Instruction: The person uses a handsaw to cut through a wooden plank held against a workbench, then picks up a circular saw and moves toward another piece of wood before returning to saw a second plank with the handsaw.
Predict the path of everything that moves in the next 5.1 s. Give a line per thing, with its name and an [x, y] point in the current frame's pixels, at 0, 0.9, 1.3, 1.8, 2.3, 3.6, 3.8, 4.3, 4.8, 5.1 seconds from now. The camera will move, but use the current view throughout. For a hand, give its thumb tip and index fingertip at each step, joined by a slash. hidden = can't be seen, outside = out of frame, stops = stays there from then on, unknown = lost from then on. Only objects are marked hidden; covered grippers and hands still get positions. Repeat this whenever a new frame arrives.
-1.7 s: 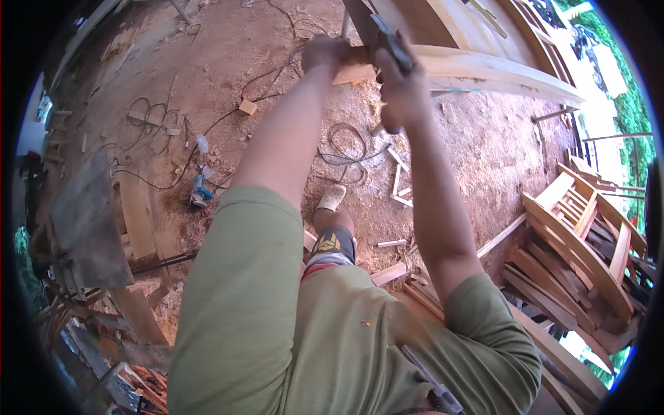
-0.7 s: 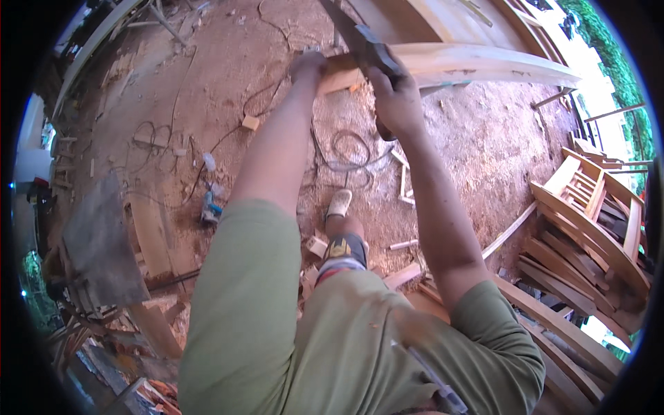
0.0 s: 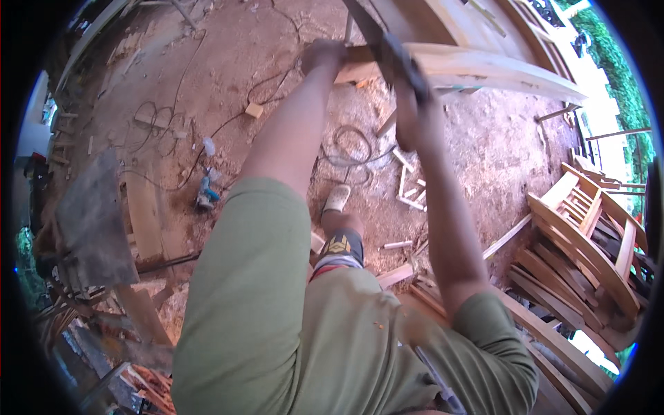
handsaw with dark handle: [382, 47] [381, 21] [416, 181] [406, 159] [389, 50] [384, 51] [417, 163] [387, 62] [375, 25] [404, 143]
left hand: [337, 41]/[330, 47] [355, 53]/[342, 53] [331, 46]/[320, 53] [342, 38]/[332, 47] [351, 40]/[341, 46] [356, 42]/[346, 46] [344, 39]/[337, 48] [354, 41]/[342, 44] [362, 41]/[350, 45] [349, 41]/[337, 49]
right hand: [406, 86]/[412, 64] [384, 67]/[402, 46] [421, 254]/[444, 216] [422, 232]/[439, 193] [402, 90]/[410, 67] [405, 94]/[409, 71] [435, 246]/[451, 214] [412, 113]/[422, 87] [397, 67]/[401, 47] [425, 217]/[441, 186]

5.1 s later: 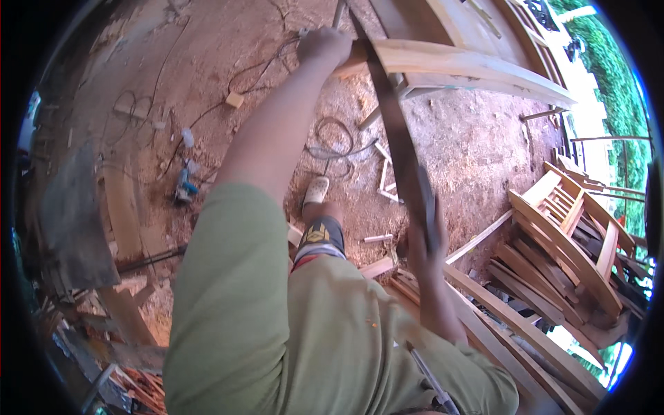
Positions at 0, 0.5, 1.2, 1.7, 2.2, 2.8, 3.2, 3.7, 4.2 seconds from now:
handsaw with dark handle: [399, 145] [379, 27] [376, 31] [384, 39] [416, 176] [412, 180] [371, 30] [417, 180] [392, 93]
left hand: [350, 34]/[336, 40] [347, 34]/[336, 42] [348, 34]/[336, 41] [356, 31]/[347, 37] [344, 35]/[333, 40] [346, 34]/[336, 40] [343, 35]/[335, 39] [335, 35]/[324, 41] [333, 32]/[322, 39]
right hand: [415, 222]/[433, 192] [397, 86]/[408, 68] [397, 85]/[407, 62] [405, 112]/[416, 87] [422, 260]/[442, 229] [422, 274]/[439, 244] [391, 88]/[407, 67] [433, 275]/[451, 244] [411, 162]/[426, 133]

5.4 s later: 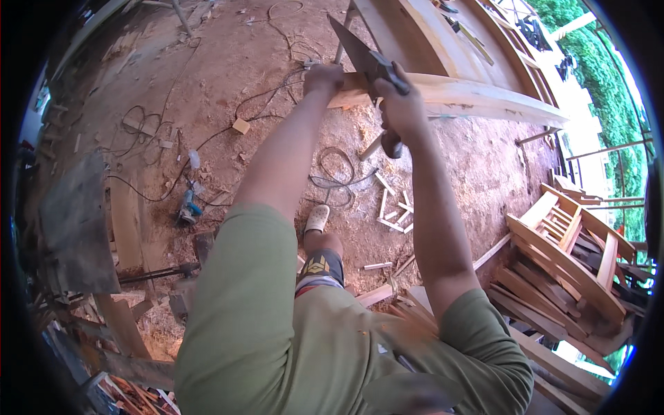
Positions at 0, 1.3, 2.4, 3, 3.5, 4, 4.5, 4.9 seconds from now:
handsaw with dark handle: [363, 58] [360, 58] [382, 173] [402, 200] [382, 159] [367, 62] [379, 107] [398, 201]
right hand: [381, 92]/[388, 80] [379, 91]/[384, 79] [407, 249]/[420, 219] [415, 285]/[424, 257] [401, 232]/[415, 204] [379, 112]/[392, 95] [387, 166]/[398, 142] [410, 273]/[423, 246]

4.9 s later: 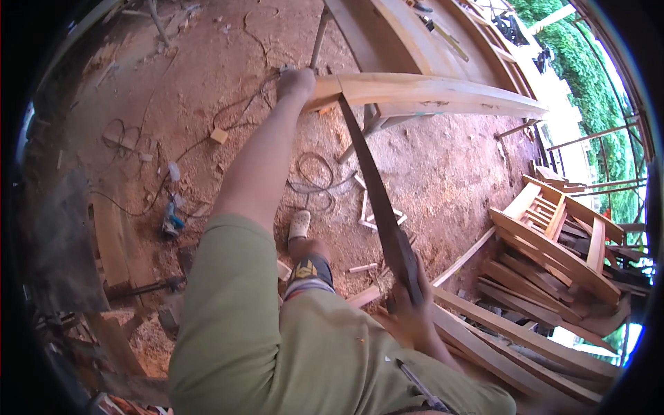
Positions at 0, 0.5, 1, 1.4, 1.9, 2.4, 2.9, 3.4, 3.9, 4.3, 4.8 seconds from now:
handsaw with dark handle: [381, 202] [354, 97] [347, 65] [384, 203] [356, 116] [345, 68] [361, 161] [382, 201] [355, 106] [353, 131] [380, 196]
right hand: [396, 274]/[408, 246] [373, 153]/[380, 130] [368, 127]/[375, 105] [402, 298]/[416, 268] [378, 179]/[388, 152] [367, 111]/[370, 99] [387, 233]/[393, 204] [398, 283]/[405, 251] [373, 161]/[380, 140] [378, 204]/[383, 184] [405, 282]/[411, 252]

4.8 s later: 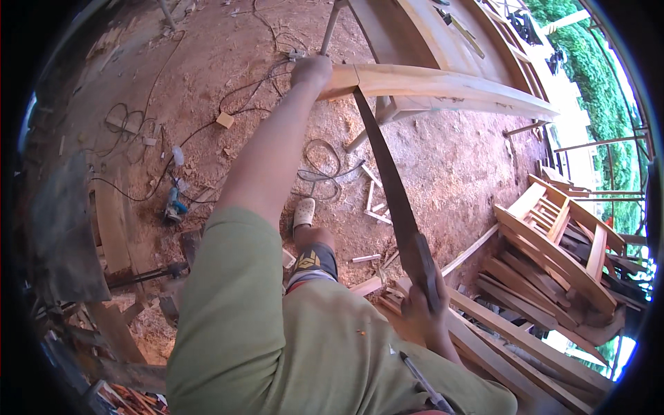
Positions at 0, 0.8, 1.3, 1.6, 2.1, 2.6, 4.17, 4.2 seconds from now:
handsaw with dark handle: [395, 192] [399, 181] [394, 188] [385, 86] [399, 197] [381, 166] [366, 136] [366, 121]
left hand: [327, 62]/[319, 67] [334, 62]/[330, 69] [328, 60]/[321, 65] [336, 56]/[329, 61] [330, 58]/[323, 63] [320, 52]/[314, 60] [298, 54]/[290, 58] [308, 58]/[303, 63]
right hand: [414, 280]/[423, 250] [408, 248]/[416, 222] [408, 263]/[415, 237] [390, 139]/[390, 124] [413, 277]/[420, 246] [399, 241]/[405, 214] [377, 210]/[390, 184] [378, 188]/[390, 164]

